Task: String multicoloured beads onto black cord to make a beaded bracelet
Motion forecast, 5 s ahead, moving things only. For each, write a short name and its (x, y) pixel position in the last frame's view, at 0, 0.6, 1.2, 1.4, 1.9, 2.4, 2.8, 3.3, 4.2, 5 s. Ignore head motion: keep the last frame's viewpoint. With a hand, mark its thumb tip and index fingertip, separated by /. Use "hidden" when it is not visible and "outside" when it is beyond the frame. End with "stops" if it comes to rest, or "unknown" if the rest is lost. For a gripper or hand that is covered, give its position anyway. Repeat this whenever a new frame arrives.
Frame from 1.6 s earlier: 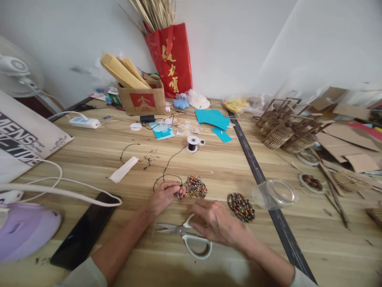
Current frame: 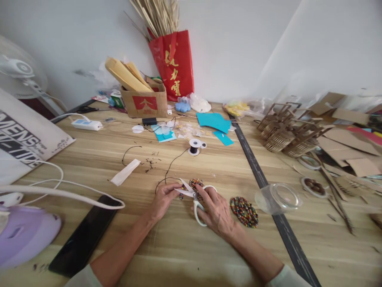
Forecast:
white-handled scissors: (195, 195) (197, 195) (198, 196) (197, 195) (197, 196) (197, 196) (197, 196) (197, 196) (192, 206) (203, 196)
multicoloured bead bracelet: (181, 194) (184, 196) (181, 195) hidden hidden hidden hidden hidden (179, 186) (189, 200)
left hand: (182, 190)/(183, 187) (184, 193)/(187, 194) (184, 192)/(185, 192) (183, 192)/(183, 191) (185, 193)/(184, 193) (184, 193)/(185, 192) (183, 192)/(183, 191) (183, 192)/(183, 192) (180, 186)/(181, 186) (185, 200)/(187, 204)
right hand: (196, 206)/(196, 186) (199, 202)/(196, 185) (201, 201)/(196, 185) (200, 201)/(195, 186) (200, 201)/(196, 186) (200, 201)/(196, 187) (200, 201)/(196, 186) (201, 199)/(196, 187) (194, 211)/(190, 196) (197, 204)/(196, 188)

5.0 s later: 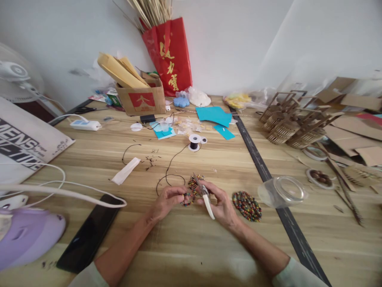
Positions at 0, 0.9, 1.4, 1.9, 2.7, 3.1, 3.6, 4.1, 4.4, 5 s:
white-handled scissors: (204, 192) (200, 196) (200, 193) (199, 194) (196, 193) stops
multicoloured bead bracelet: (189, 197) (191, 201) (189, 201) (187, 201) (178, 196) stops
left hand: (185, 197)/(187, 201) (188, 201)/(191, 206) (190, 198)/(191, 195) (188, 197)/(188, 197) (183, 189)/(179, 188) stops
right hand: (197, 200)/(196, 184) (192, 207)/(193, 189) (194, 208)/(195, 188) (192, 208)/(193, 188) (201, 200)/(194, 186) stops

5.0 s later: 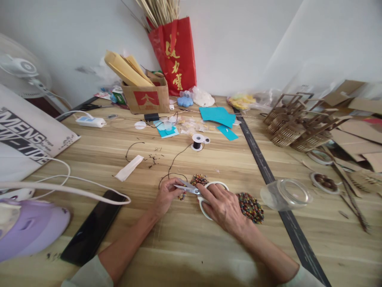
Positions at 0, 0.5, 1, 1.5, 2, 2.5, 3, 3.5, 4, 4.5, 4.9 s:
white-handled scissors: (199, 191) (199, 191) (198, 191) (198, 190) (199, 191) (200, 223) (190, 235) stops
multicoloured bead bracelet: (181, 195) (181, 195) (181, 194) (181, 195) (181, 194) (182, 186) (185, 189) (189, 200) (217, 208) (248, 209) hidden
left hand: (188, 190)/(184, 188) (188, 189)/(186, 188) (187, 189)/(183, 187) (187, 189)/(184, 186) (188, 188)/(186, 187) (182, 180)/(182, 178) (186, 183)/(185, 180) (194, 195)/(194, 186) (197, 204)/(199, 198) (182, 179)/(183, 184) (198, 204)/(205, 208)
right hand: (204, 198)/(197, 186) (205, 197)/(198, 185) (205, 198)/(198, 186) (205, 197)/(198, 185) (206, 196)/(198, 185) (206, 229)/(195, 224) (207, 239)/(199, 239) (198, 204)/(198, 197) (222, 202)/(222, 204) (258, 211)/(257, 215) (199, 268)/(196, 254)

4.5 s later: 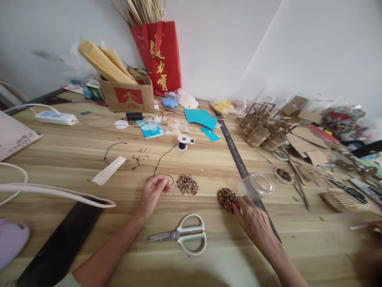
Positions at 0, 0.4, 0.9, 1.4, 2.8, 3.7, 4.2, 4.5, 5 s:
black cord: (155, 173) (155, 173) (155, 173) (156, 172) (169, 177) (148, 175) (152, 179) (158, 183) (157, 181)
left hand: (169, 179)/(169, 183) (185, 201)/(192, 204) (176, 191)/(175, 194) (159, 177)/(161, 175) (127, 229)/(133, 229) (152, 171)/(156, 176) (155, 177)/(161, 179) (159, 184)/(166, 187) (159, 184)/(165, 182)
right hand: (236, 202)/(235, 206) (187, 257)/(184, 247) (178, 210)/(175, 210) (182, 187)/(183, 193) (167, 162)/(163, 166) (173, 183)/(170, 184) (174, 167)/(163, 165) (168, 172)/(165, 174) (165, 173)/(156, 166)

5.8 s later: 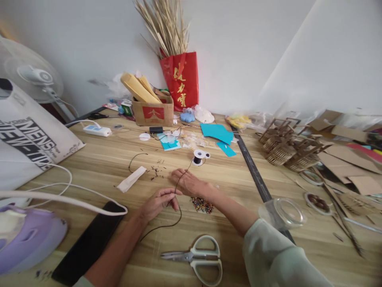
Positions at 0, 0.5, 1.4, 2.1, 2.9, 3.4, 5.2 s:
black cord: (175, 193) (171, 193) (166, 190) (159, 199) (158, 199) (172, 195) (163, 200)
left hand: (176, 194)/(181, 195) (173, 188)/(178, 195) (166, 196)/(160, 200) (157, 208)/(154, 209) (154, 210)/(153, 211) (161, 214)/(165, 216) (163, 181)/(164, 181)
right hand: (175, 190)/(169, 181) (184, 187)/(179, 187) (197, 151)/(201, 144) (199, 154)/(200, 147) (190, 164)/(187, 159) (177, 167)/(173, 172) unknown

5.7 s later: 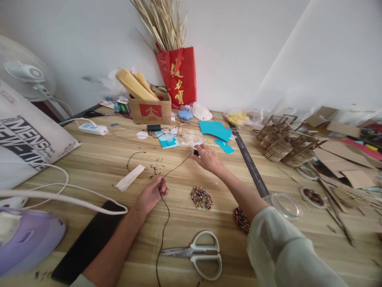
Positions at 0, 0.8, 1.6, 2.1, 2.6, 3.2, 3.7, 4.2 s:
black cord: (162, 195) (157, 197) (172, 218) (171, 216) (167, 213) (168, 210) (187, 209) (173, 215)
left hand: (164, 177)/(165, 181) (158, 187)/(157, 191) (171, 224)/(168, 222) (176, 213)/(175, 211) (171, 190)/(169, 189) (170, 185)/(167, 185) (168, 190)/(166, 181) (160, 187)/(167, 176)
right hand: (194, 155)/(195, 150) (200, 150)/(195, 140) (192, 191)/(185, 188) (181, 225)/(176, 205) (171, 244)/(165, 239) (165, 224)/(163, 239) (273, 281)/(256, 286) (218, 243)/(224, 256)

